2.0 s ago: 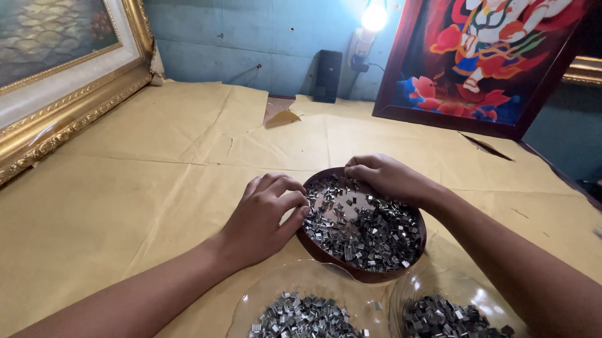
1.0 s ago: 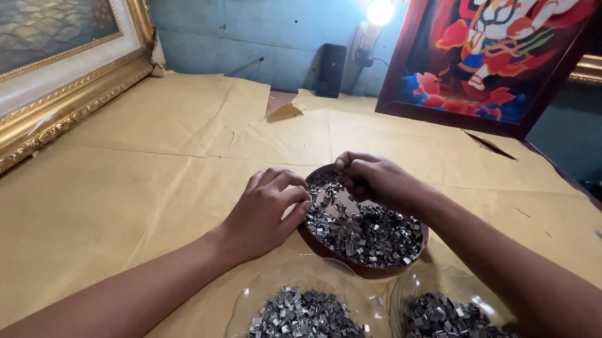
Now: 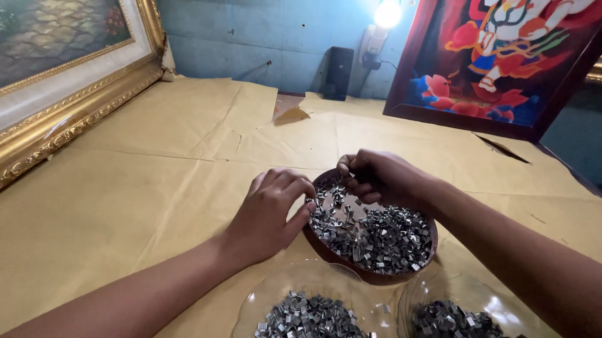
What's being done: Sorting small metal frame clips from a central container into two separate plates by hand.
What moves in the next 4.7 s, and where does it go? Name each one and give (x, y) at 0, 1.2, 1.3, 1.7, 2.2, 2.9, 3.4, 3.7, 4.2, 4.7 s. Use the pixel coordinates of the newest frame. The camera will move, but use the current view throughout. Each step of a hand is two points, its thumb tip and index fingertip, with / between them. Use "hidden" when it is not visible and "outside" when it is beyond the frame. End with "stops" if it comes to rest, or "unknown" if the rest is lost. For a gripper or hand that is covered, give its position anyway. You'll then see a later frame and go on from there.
right hand: (348, 166)/(346, 171) (343, 182)/(336, 175) (332, 186)/(320, 194) (348, 188)/(340, 188) (342, 196)/(347, 199) (356, 175)/(353, 180) (341, 208)/(335, 207) (335, 211)/(330, 211) (351, 173)/(353, 178) (333, 177)/(336, 185)

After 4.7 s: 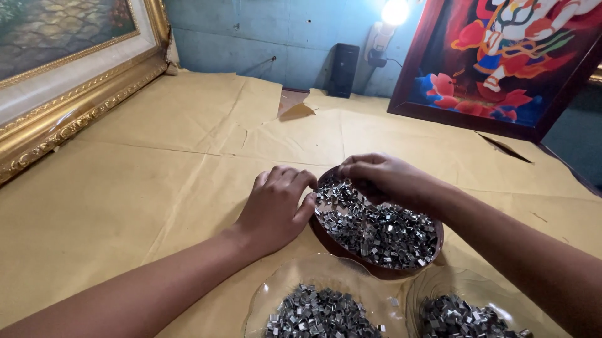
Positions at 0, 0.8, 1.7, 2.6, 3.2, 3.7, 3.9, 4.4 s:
right hand: (342, 172)/(344, 180) (341, 200)/(345, 196) (344, 198)/(341, 198) (336, 196)/(343, 195) (326, 197)/(326, 194) (339, 198)/(333, 195) (337, 201)/(332, 195) (381, 166)/(371, 173)

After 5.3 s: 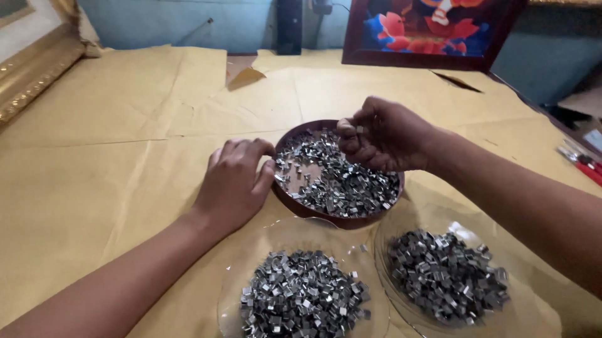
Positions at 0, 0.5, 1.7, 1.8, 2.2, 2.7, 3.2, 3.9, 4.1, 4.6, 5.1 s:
left hand: (269, 166)/(273, 157) (274, 168)/(277, 159) (288, 174)/(287, 163) (289, 173)/(288, 163) (382, 217)/(385, 205) (368, 195)/(356, 196) (359, 192)/(366, 189) (341, 172)/(348, 169) (340, 166)/(349, 165) (352, 165)/(360, 163) (354, 184)/(364, 176)
right hand: (355, 119)/(353, 133) (459, 225)/(421, 228) (434, 234)/(415, 235) (439, 215)/(419, 212) (464, 203)/(410, 211) (453, 233)/(403, 225) (444, 232)/(394, 208) (444, 232)/(394, 214) stops

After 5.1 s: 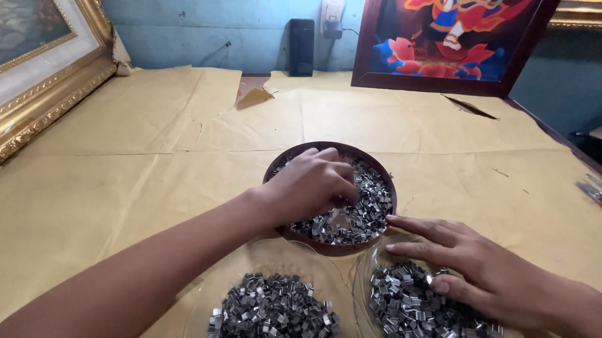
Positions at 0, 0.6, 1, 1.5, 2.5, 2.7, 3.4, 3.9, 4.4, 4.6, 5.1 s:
left hand: (346, 212)/(357, 205) (352, 191)/(352, 195) (345, 160)/(351, 160) (336, 200)/(345, 198) (327, 201)/(321, 186) (315, 228)/(320, 212) (330, 200)/(328, 186) (325, 213)/(334, 216) (311, 193)/(318, 195) (310, 185)/(323, 192) (322, 204)/(329, 203)
right hand: (427, 277)/(380, 250) (426, 280)/(381, 252) (429, 281)/(383, 253) (424, 281)/(381, 251) (423, 286)/(382, 253) (422, 287)/(383, 253) stops

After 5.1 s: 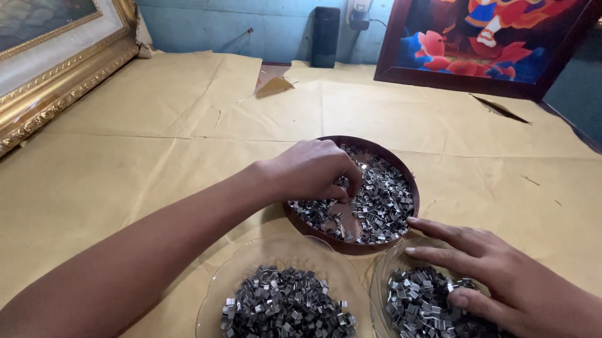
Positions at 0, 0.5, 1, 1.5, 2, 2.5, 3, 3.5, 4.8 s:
handful of small metal clips: hidden hidden hidden hidden (371, 186) (462, 282) hidden hidden hidden
left hand: (344, 197)/(350, 197) (371, 161)/(376, 172) (367, 186)/(349, 189) (338, 192)/(347, 196) (405, 170)/(390, 181) (505, 266)/(502, 300) outside/(579, 250) (297, 185)/(286, 152) (290, 205)/(292, 203)
right hand: (442, 289)/(402, 253) (446, 289)/(403, 254) (444, 289)/(403, 252) (448, 293)/(405, 255) (451, 299)/(406, 255) (558, 223)/(465, 193) (547, 221)/(467, 196) (386, 172)/(360, 161) (332, 201)/(330, 196)

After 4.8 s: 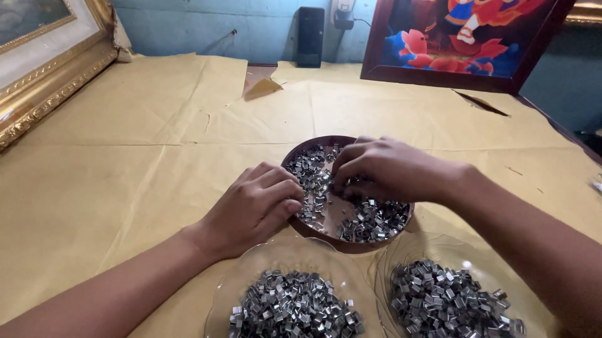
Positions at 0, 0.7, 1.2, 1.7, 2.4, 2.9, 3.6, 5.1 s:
right hand: (340, 196)/(336, 193) (334, 235)/(328, 235) (341, 203)/(335, 197) (339, 201)/(338, 196) (340, 201)/(336, 188) (350, 197)/(342, 194) (334, 202)/(332, 200) (329, 189)/(329, 188)

